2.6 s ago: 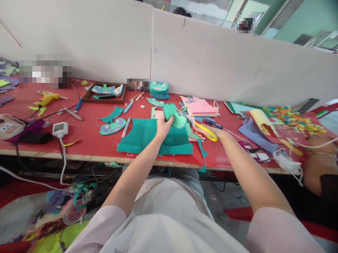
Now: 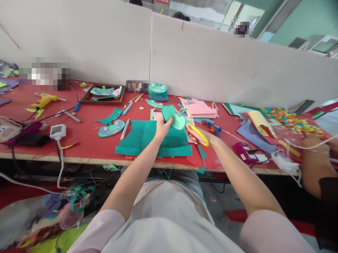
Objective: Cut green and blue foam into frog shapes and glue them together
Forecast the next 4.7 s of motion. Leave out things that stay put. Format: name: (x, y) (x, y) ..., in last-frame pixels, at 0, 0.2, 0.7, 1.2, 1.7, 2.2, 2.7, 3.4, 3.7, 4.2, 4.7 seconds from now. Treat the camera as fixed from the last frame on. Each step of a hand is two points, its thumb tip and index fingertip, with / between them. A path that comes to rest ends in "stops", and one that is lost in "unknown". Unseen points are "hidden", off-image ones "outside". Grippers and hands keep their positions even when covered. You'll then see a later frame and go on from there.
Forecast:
left hand: (173, 117)/(172, 116) (173, 117)/(172, 116) (174, 117)/(172, 116) (174, 118)/(173, 117) (174, 118)/(173, 117) (173, 117)/(172, 116) (169, 114)/(167, 115) (169, 114)/(165, 114) (167, 115)/(163, 116) (170, 119)/(168, 118) (164, 116)/(163, 118)
right hand: (185, 124)/(188, 135) (185, 124)/(188, 135) (185, 125)/(190, 136) (186, 126)/(192, 136) (187, 127)/(193, 136) (187, 126)/(193, 136) (189, 127)/(195, 130) (191, 132)/(195, 132) (182, 117)/(181, 122) (176, 121)/(177, 124) (179, 120)/(179, 125)

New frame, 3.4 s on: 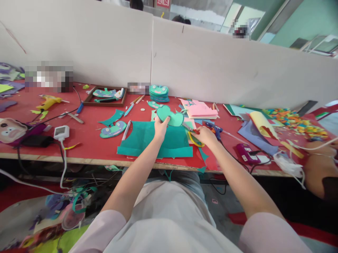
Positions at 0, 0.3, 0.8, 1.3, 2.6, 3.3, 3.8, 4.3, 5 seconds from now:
light green foam frog cutout: (171, 116) (169, 116) (173, 120) (173, 120) (174, 128) (171, 133) (172, 132) (171, 134) (167, 134)
left hand: (170, 116)/(166, 115) (168, 116)/(164, 117) (171, 121)/(169, 120) (166, 118)/(164, 119) (166, 128)/(170, 123) (163, 134)/(164, 128) (162, 130)/(160, 131) (161, 133)/(159, 133) (157, 134)/(161, 132)
right hand: (192, 133)/(196, 133) (183, 118)/(182, 123) (177, 122)/(178, 125) (179, 121)/(180, 126) (181, 128)/(182, 130) (180, 133)/(181, 135) (182, 132)/(182, 135) (182, 134)/(180, 131) (169, 137)/(170, 136)

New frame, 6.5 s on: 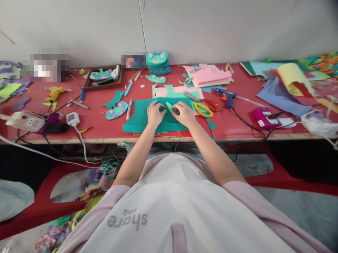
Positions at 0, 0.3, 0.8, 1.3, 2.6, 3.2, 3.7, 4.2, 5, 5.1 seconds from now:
light green foam frog cutout: (169, 107) (185, 92) (170, 98) (172, 98) (173, 102) (174, 101) (174, 105) (175, 109) stops
left hand: (165, 111)/(165, 109) (165, 111)/(165, 109) (158, 100)/(162, 104) (159, 103)/(161, 103) (161, 104)/(161, 101) (163, 103)/(164, 100) (164, 105)/(165, 102) (164, 109)/(167, 108) stops
right hand: (171, 110)/(173, 112) (183, 97)/(183, 100) (177, 102)/(181, 105) (181, 99)/(184, 103) (182, 101)/(185, 103) (186, 101)/(188, 98) (185, 104)/(185, 102) (188, 107)/(184, 106) stops

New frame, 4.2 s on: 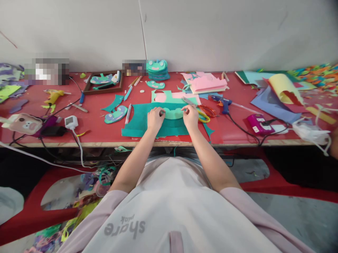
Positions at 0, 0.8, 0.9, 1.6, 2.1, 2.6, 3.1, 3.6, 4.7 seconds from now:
blue hot glue gun: (222, 101) (222, 101) (222, 101) (222, 101) (222, 101) (222, 101) (222, 101) (225, 96) (180, 104)
left hand: (163, 114)/(165, 113) (162, 115)/(166, 114) (162, 114)/(165, 114) (160, 113)/(160, 109) (159, 114)/(159, 108) (166, 116)/(166, 113) (166, 116)/(166, 112) (166, 116)/(166, 113) (167, 117)/(162, 112)
right hand: (186, 112)/(182, 111) (186, 112)/(182, 112) (186, 112)/(182, 112) (186, 113)/(181, 113) (187, 113)/(181, 113) (185, 111)/(181, 111) (226, 104)/(230, 105) (226, 98)/(228, 98) (184, 112)/(186, 105)

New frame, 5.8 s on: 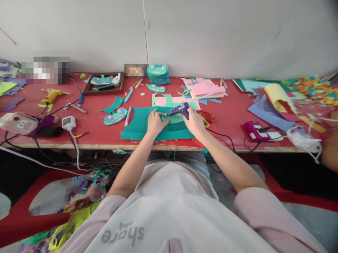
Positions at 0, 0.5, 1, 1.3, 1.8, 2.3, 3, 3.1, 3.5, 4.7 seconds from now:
blue hot glue gun: (181, 110) (187, 111) (185, 107) (182, 107) (180, 106) (178, 106) (180, 106) (181, 106) (182, 106) (193, 107)
right hand: (185, 117)/(186, 111) (190, 118)/(192, 113) (191, 116)/(192, 108) (187, 115)/(187, 107) (183, 111)/(186, 108) (179, 114)/(184, 105) (185, 114)/(186, 106) (186, 114)/(187, 107) (187, 113)/(188, 108) (197, 114)/(199, 109)

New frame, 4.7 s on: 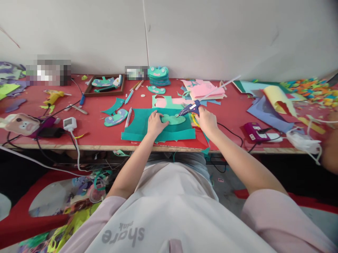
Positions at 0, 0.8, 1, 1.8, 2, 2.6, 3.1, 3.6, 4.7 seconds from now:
right hand: (197, 115)/(199, 110) (191, 115)/(199, 108) (192, 116)/(199, 108) (203, 116)/(203, 113) (203, 116)/(204, 113) (199, 116)/(200, 112) (189, 118)/(197, 111) (186, 119)/(196, 111) (195, 118)/(197, 113)

